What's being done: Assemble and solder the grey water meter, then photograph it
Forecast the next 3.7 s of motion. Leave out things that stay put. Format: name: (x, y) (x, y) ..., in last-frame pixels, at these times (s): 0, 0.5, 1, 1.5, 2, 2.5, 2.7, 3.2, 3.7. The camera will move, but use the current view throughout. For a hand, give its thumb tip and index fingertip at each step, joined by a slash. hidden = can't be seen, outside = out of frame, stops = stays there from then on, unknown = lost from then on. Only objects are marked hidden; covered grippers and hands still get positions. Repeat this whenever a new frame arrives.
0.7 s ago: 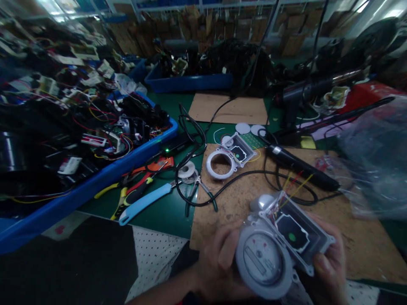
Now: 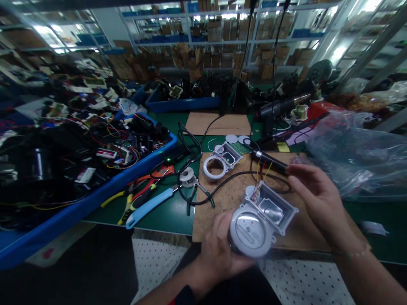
empty grey plastic meter housing: (221, 162) (220, 158) (258, 135) (234, 154) (208, 148) (217, 145) (223, 147) (222, 124) (218, 121)
left hand: (259, 256)/(232, 216) (260, 278)/(222, 217) (236, 179)/(222, 156) (226, 148)/(224, 148) (200, 133)/(209, 138) (209, 135)/(219, 142) (216, 137)/(223, 145) (216, 117)/(221, 123) (221, 115)/(216, 115)
right hand: (289, 178)/(288, 168) (233, 165)/(234, 162) (266, 144)/(256, 148) (256, 153)/(246, 158) (253, 154)/(249, 157) (245, 159)/(241, 158) (247, 159)/(241, 157) (263, 148)/(254, 154) (263, 146)/(256, 149)

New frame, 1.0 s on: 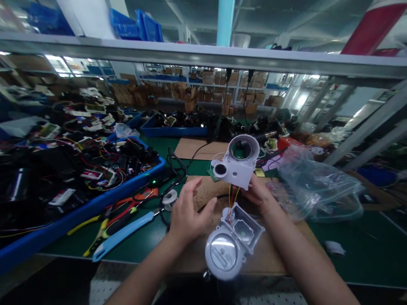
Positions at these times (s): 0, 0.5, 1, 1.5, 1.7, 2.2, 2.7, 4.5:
empty grey plastic meter housing: (235, 163) (215, 178) (193, 172) (201, 170) (206, 171) (205, 152) (204, 148) (197, 151)
left hand: (213, 201)/(202, 180) (206, 173)/(206, 173) (185, 160)/(193, 164) (193, 161)/(202, 167) (199, 163)/(205, 170) (199, 147)/(205, 152) (206, 144)/(202, 143) (213, 166)/(209, 161)
right hand: (241, 170)/(234, 173) (233, 178)/(226, 182) (232, 179)/(230, 181) (223, 183)/(221, 182) (223, 183)/(221, 181) (236, 174)/(231, 178) (238, 172)/(235, 174) (238, 171)/(239, 172)

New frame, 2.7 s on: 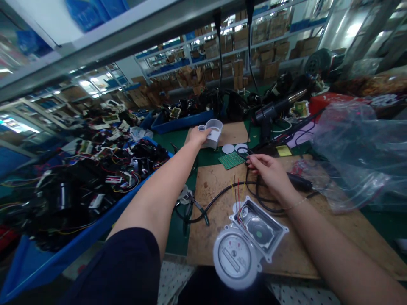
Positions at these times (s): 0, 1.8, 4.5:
empty grey plastic meter housing: (211, 134) (203, 139) (190, 153)
thin piece of solder wire: (244, 155) (245, 154) (274, 191)
left hand: (211, 129)/(207, 129) (222, 153)/(218, 148) (247, 294)/(224, 237)
right hand: (249, 156)/(248, 159) (249, 155)/(252, 155) (281, 203)/(276, 187)

